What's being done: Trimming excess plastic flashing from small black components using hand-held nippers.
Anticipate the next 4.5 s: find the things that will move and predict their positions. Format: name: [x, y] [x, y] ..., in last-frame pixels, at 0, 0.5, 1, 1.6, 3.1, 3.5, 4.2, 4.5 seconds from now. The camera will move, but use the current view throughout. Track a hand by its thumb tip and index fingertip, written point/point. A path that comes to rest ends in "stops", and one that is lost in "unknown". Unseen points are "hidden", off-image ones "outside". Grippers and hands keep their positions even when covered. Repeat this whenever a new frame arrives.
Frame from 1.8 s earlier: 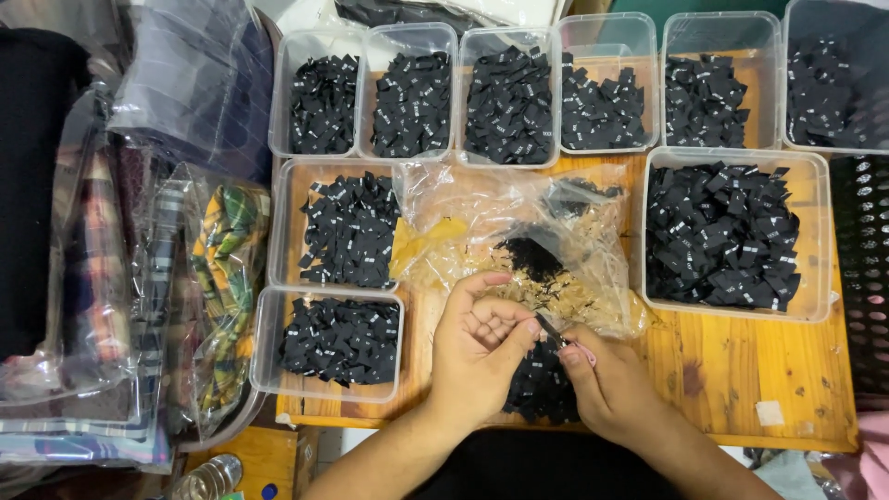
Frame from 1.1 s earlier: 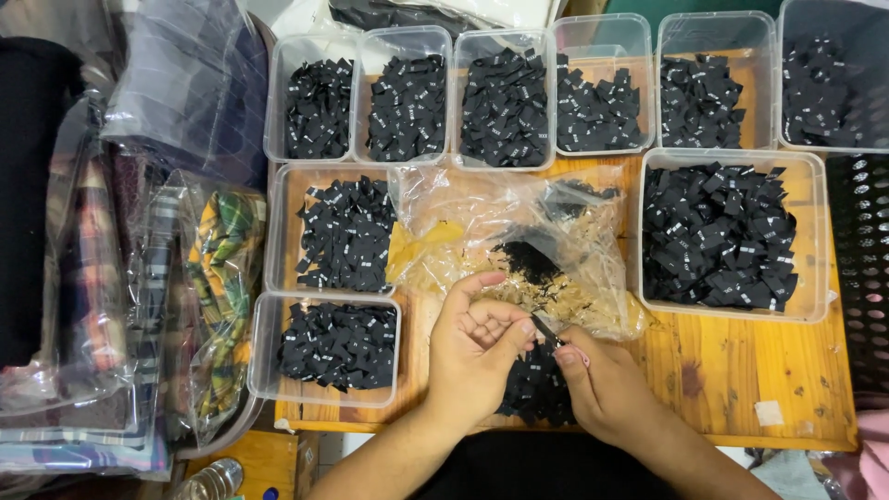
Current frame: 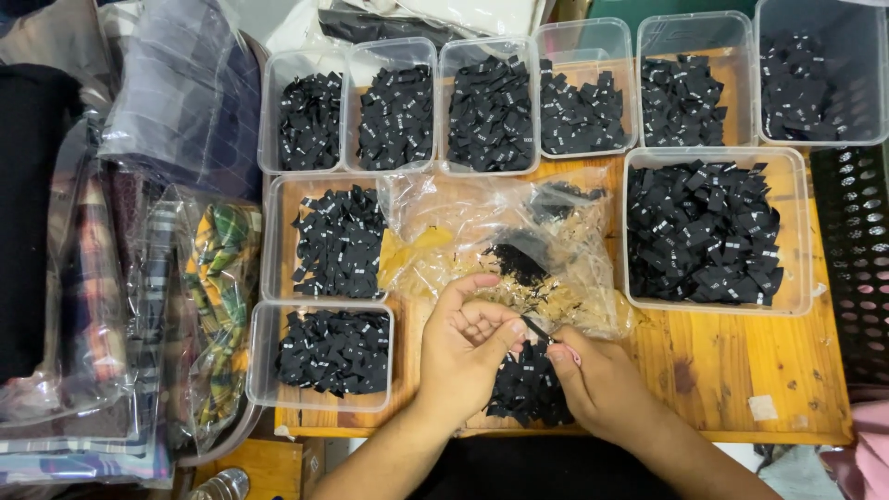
left hand: [523, 325]/[499, 282] [526, 325]/[502, 283] [527, 332]/[498, 295] [526, 332]/[495, 303] [529, 338]/[505, 304] [528, 337]/[504, 304] [516, 332]/[489, 306] [518, 332]/[489, 307]

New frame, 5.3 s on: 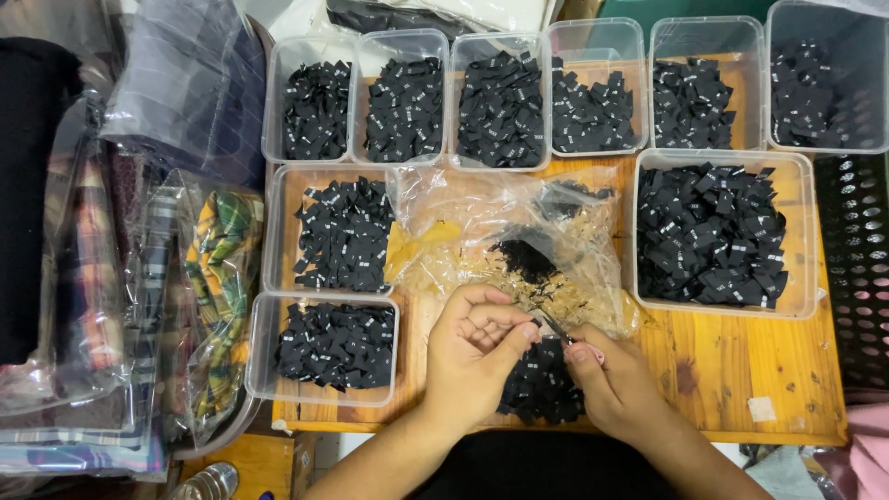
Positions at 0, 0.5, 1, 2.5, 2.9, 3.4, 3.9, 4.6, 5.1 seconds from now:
small black label with white print: [536, 322] [527, 321] [528, 324] [534, 335] stops
left hand: [534, 328]/[509, 302] [522, 323]/[497, 302] [525, 326]/[497, 306] [531, 340]/[509, 309] [532, 340]/[508, 310] [530, 340]/[506, 311] [530, 341]/[509, 312] [530, 348]/[511, 316] [528, 341]/[513, 311]
right hand: [575, 348]/[570, 370] [565, 356]/[560, 365] [562, 353]/[557, 357] [565, 360]/[558, 362] [564, 360]/[557, 359] [562, 358]/[556, 359] [560, 358]/[552, 353] [560, 363]/[555, 357] [584, 345]/[571, 366]

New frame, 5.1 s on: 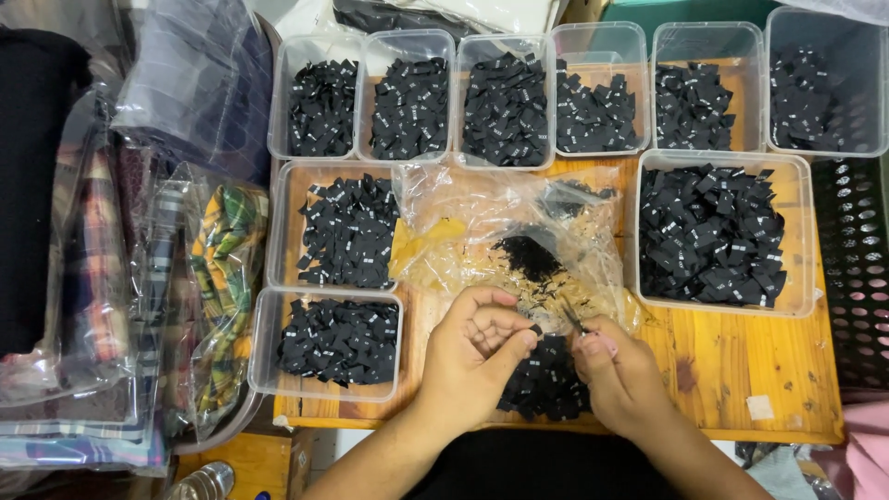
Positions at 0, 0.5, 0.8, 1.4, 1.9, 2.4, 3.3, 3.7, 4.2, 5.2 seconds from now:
pink-handled nippers: [586, 335] [595, 341] [609, 349] [598, 348] [592, 359] [582, 351] [581, 339] [585, 340] [596, 334] [573, 339]
small black label with white print: [535, 331] [531, 329] [501, 326] hidden hidden hidden hidden hidden hidden hidden
left hand: [531, 336]/[516, 307] [507, 331]/[509, 305] [498, 331]/[492, 314] [385, 296]/[374, 267] [493, 370]/[505, 337] [503, 362]/[513, 359] [498, 339]/[507, 326] [498, 334]/[511, 321] [535, 317]/[535, 303] [534, 322]/[538, 316]
right hand: [586, 341]/[573, 363] [602, 347]/[572, 346] [598, 362]/[586, 349] [580, 360]/[574, 343] [568, 370]/[565, 355] [573, 365]/[561, 347] [577, 356]/[566, 332] [578, 356]/[567, 333] [596, 342]/[572, 346] [568, 349]/[563, 349]

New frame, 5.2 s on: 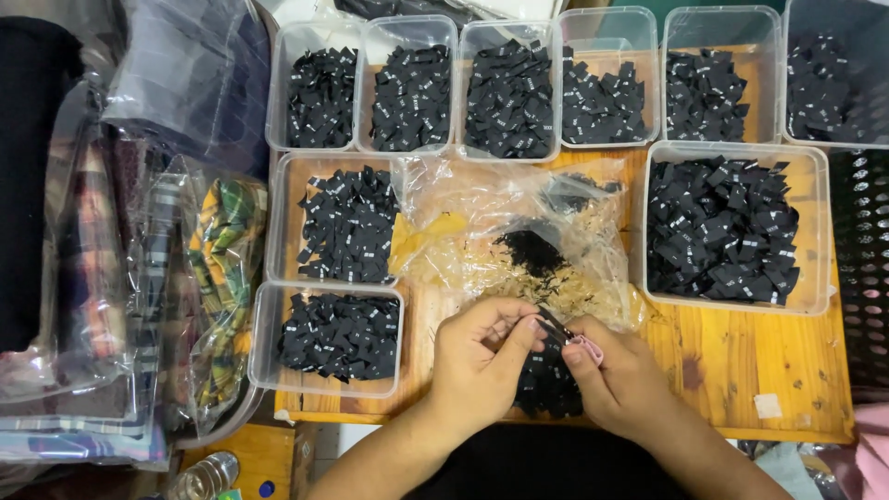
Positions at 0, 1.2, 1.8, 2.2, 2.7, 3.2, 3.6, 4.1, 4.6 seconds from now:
left hand: [534, 323]/[538, 316] [538, 322]/[541, 324] [534, 325]/[538, 328] [533, 327]/[539, 334] [532, 328]/[537, 334] [535, 320]/[539, 328] [534, 317]/[542, 322] stops

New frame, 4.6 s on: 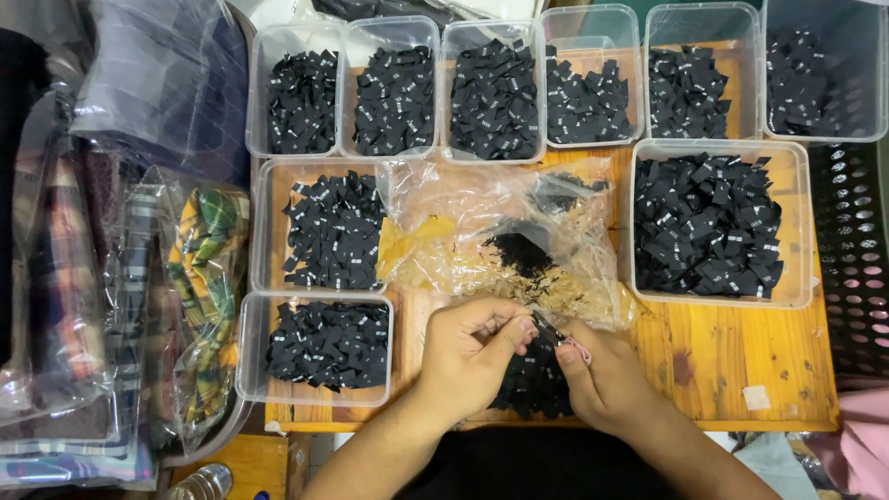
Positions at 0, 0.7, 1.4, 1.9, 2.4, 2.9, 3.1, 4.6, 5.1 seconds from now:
small black label with white print: [536, 319] [518, 304] [530, 322] [527, 322] [528, 321] [528, 321] [532, 318] [523, 294] [528, 300]
left hand: [529, 322]/[533, 323] [510, 312]/[520, 297] [521, 325]/[524, 323] [520, 325]/[525, 326] [521, 323]/[526, 325] [522, 324]/[526, 324] [527, 322]/[530, 324] [515, 304]/[525, 286] [526, 304]/[529, 293]
right hand: [563, 347]/[555, 353] [584, 337]/[579, 373] [560, 350]/[553, 351] [556, 348]/[552, 350] [554, 347]/[549, 349] [551, 347]/[549, 352] [557, 345]/[554, 350] [590, 336]/[573, 366] [576, 365]/[564, 349]

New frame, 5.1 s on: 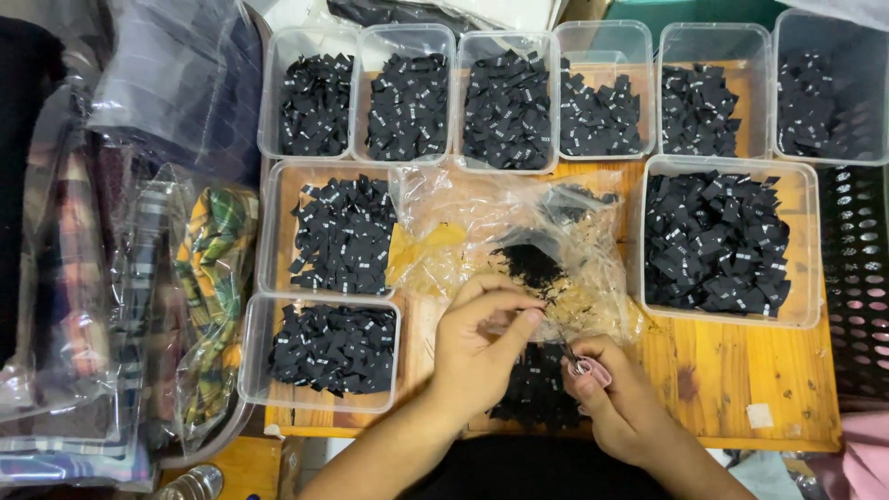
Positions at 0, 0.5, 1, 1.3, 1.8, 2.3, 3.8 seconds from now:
pink-handled nippers: [578, 364] [583, 360] [591, 359] [595, 350] [578, 349] [566, 345] [566, 344]
left hand: [536, 314]/[540, 303] [534, 314]/[531, 297] [539, 322]/[536, 310] [530, 313]/[535, 289] [530, 314]/[527, 299] [531, 313]/[522, 296] [537, 324]/[515, 297]
right hand: [583, 376]/[570, 359] [585, 380]/[570, 349] [596, 366]/[569, 381] [597, 358]/[571, 370] [585, 353]/[569, 377] [569, 350]/[564, 370] [567, 350]/[562, 356]

